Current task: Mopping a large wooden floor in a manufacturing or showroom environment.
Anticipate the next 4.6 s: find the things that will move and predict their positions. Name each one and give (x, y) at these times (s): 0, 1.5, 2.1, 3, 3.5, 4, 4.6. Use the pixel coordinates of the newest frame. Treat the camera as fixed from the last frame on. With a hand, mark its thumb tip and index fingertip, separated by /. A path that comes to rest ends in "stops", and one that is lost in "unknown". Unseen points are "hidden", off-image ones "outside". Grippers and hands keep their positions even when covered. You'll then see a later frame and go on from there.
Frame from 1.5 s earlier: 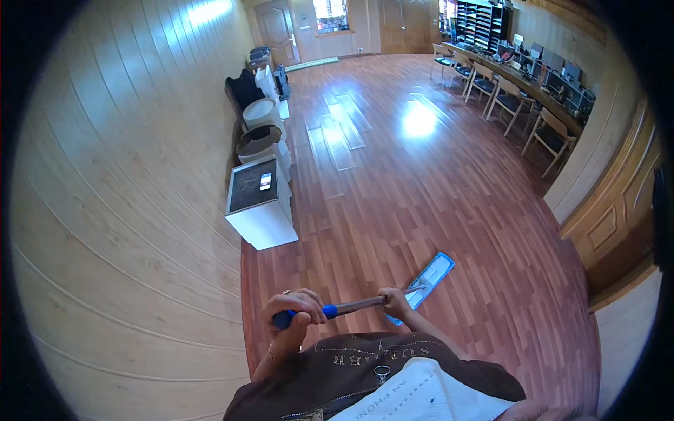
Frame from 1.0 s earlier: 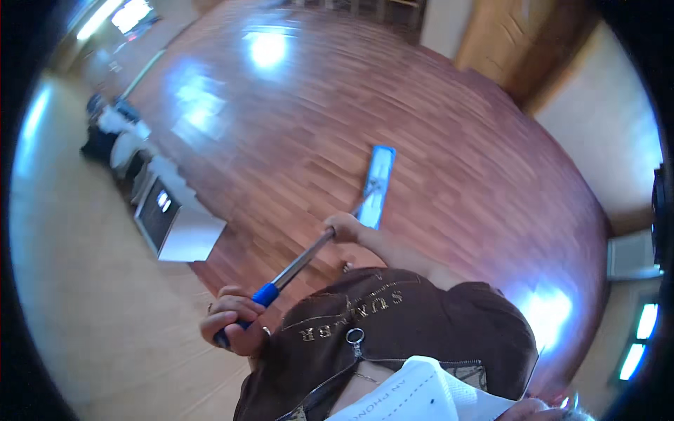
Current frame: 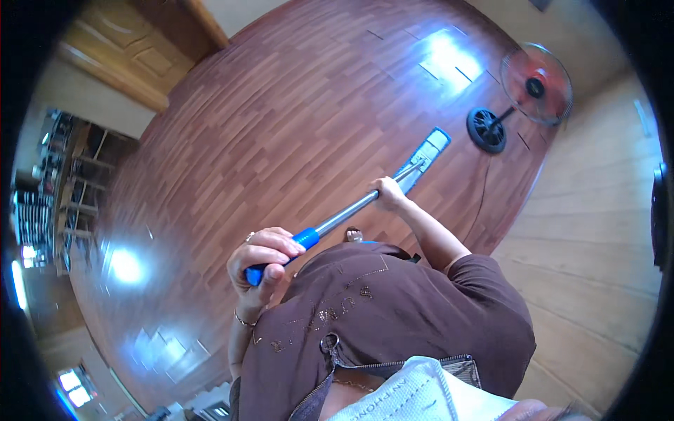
blue flat mop with metal handle: (369, 198) (292, 206) (207, 225) (328, 98) (315, 58) (231, 104) (204, 215)
left hand: (284, 272)/(284, 260) (306, 316)/(293, 315) (204, 316)/(175, 301) (254, 97)/(254, 97) (277, 56)/(273, 54) (214, 107)/(203, 108) (224, 161)/(196, 189)
right hand: (374, 197)/(371, 196) (298, 213)/(303, 198) (238, 229)/(235, 228) (352, 117)/(352, 115) (335, 75)/(333, 73) (252, 118)/(248, 115) (238, 235)/(233, 230)

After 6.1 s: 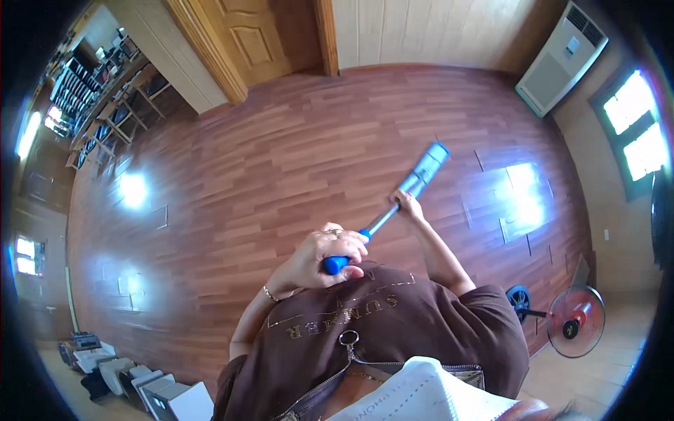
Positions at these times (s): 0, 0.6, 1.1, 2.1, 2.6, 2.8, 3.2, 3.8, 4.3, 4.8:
blue flat mop with metal handle: (392, 212) (372, 218) (325, 174) (244, 324) (220, 260) (236, 211) (314, 155) (379, 131) (344, 113) (274, 135)
left hand: (355, 277)/(355, 262) (308, 226)/(307, 220) (287, 205)/(279, 199) (285, 338)/(263, 357) (238, 301)/(226, 306) (237, 258)/(225, 258) (280, 191)/(274, 189) (342, 137)/(340, 127) (330, 124)/(326, 119) (308, 126)/(300, 123)
right hand: (394, 206)/(395, 202) (390, 223)/(394, 220) (337, 179)/(343, 174) (268, 325)/(262, 324) (238, 265)/(235, 264) (250, 220)/(248, 217) (319, 165)/(321, 164) (391, 146)/(389, 142) (350, 122)/(350, 121) (272, 142)/(278, 145)

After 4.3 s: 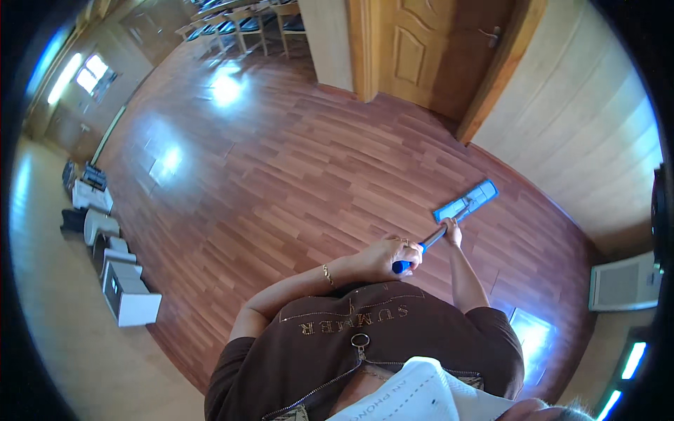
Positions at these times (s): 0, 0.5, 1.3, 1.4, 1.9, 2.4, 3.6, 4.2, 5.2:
blue flat mop with metal handle: (439, 233) (361, 208) (301, 268) (295, 260) (285, 272) (242, 314) (238, 393) (235, 333) (164, 312)
left hand: (410, 275)/(411, 268) (389, 265)/(384, 258) (383, 289)/(376, 277) (363, 269)/(355, 261) (310, 259)/(305, 257) (268, 285)/(266, 292) (262, 373)/(263, 378) (268, 308)/(264, 310) (188, 298)/(186, 302)
right hand: (440, 224)/(441, 224) (359, 191)/(362, 197) (314, 248)/(314, 249) (340, 243)/(334, 239) (335, 339)/(344, 313) (263, 377)/(264, 350) (200, 384)/(202, 387) (233, 403)/(229, 381) (147, 324)/(148, 318)

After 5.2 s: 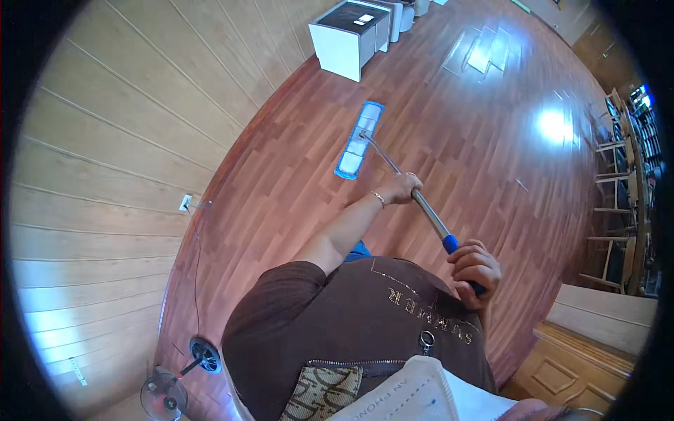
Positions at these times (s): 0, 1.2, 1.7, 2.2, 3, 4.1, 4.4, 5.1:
blue flat mop with metal handle: (419, 199) (302, 167) (292, 200) (334, 138) (373, 119) (375, 122) (438, 155) (522, 251)
left hand: (417, 198)/(411, 193) (319, 177)/(312, 181) (304, 213)/(297, 215) (344, 150)/(334, 154) (396, 146)/(386, 143) (283, 71)/(284, 63) (397, 108)/(387, 99) (519, 225)/(526, 224)
right hand: (454, 283)/(459, 275) (370, 168)/(370, 166) (345, 168)/(352, 174) (390, 148)/(394, 152) (325, 143)/(346, 117) (359, 143)/(364, 145) (414, 168)/(417, 168) (503, 247)/(504, 253)

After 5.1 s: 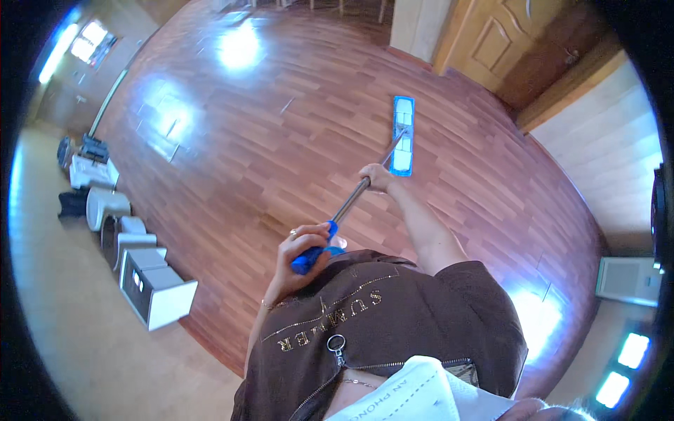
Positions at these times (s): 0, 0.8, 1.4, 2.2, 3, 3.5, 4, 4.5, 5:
blue flat mop with metal handle: (362, 186) (380, 165) (363, 90) (268, 106) (251, 200) (255, 138) (309, 56) (298, 77) (233, 152)
left hand: (328, 254)/(326, 245) (312, 158)/(317, 148) (318, 80)/(315, 73) (277, 82)/(261, 84) (289, 128)/(266, 141) (289, 93)/(263, 99) (319, 61)/(307, 61) (312, 104)/(309, 105) (250, 160)/(250, 168)
right hand: (358, 186)/(366, 182) (391, 176)/(399, 179) (373, 111)/(379, 112) (283, 140)/(281, 137) (276, 234)/(273, 222) (270, 171)/(268, 167) outside (364, 23)/(348, 18) (260, 94)/(247, 93)

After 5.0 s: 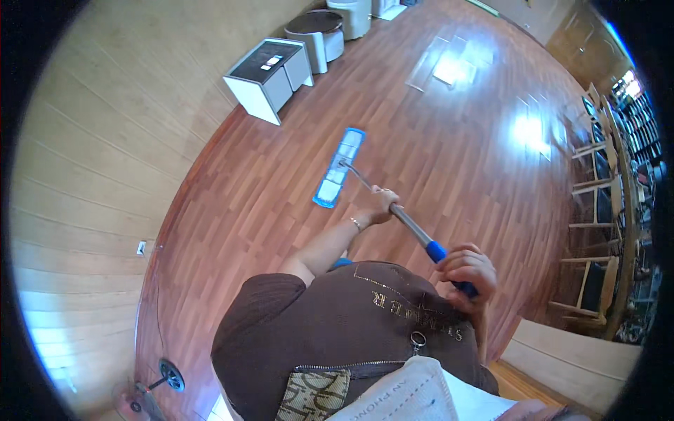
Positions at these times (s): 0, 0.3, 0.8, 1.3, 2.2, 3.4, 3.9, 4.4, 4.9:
blue flat mop with metal handle: (399, 213) (336, 194) (324, 178) (390, 178) (400, 134) (340, 72) (330, 77) (332, 67) (348, 70)
left hand: (399, 209)/(391, 209) (339, 192)/(330, 196) (333, 183)/(324, 186) (405, 199)/(396, 195) (403, 159)/(402, 156) (349, 93)/(339, 96) (336, 94)/(329, 96) (340, 86)/(334, 90) (354, 90)/(347, 94)
right hand: (440, 297)/(447, 276) (375, 251)/(372, 244) (383, 199)/(387, 201) (398, 255)/(427, 246) (423, 170)/(437, 153) (365, 60)/(373, 59) (362, 69)/(367, 69) (367, 55)/(372, 53) (386, 57)/(390, 57)

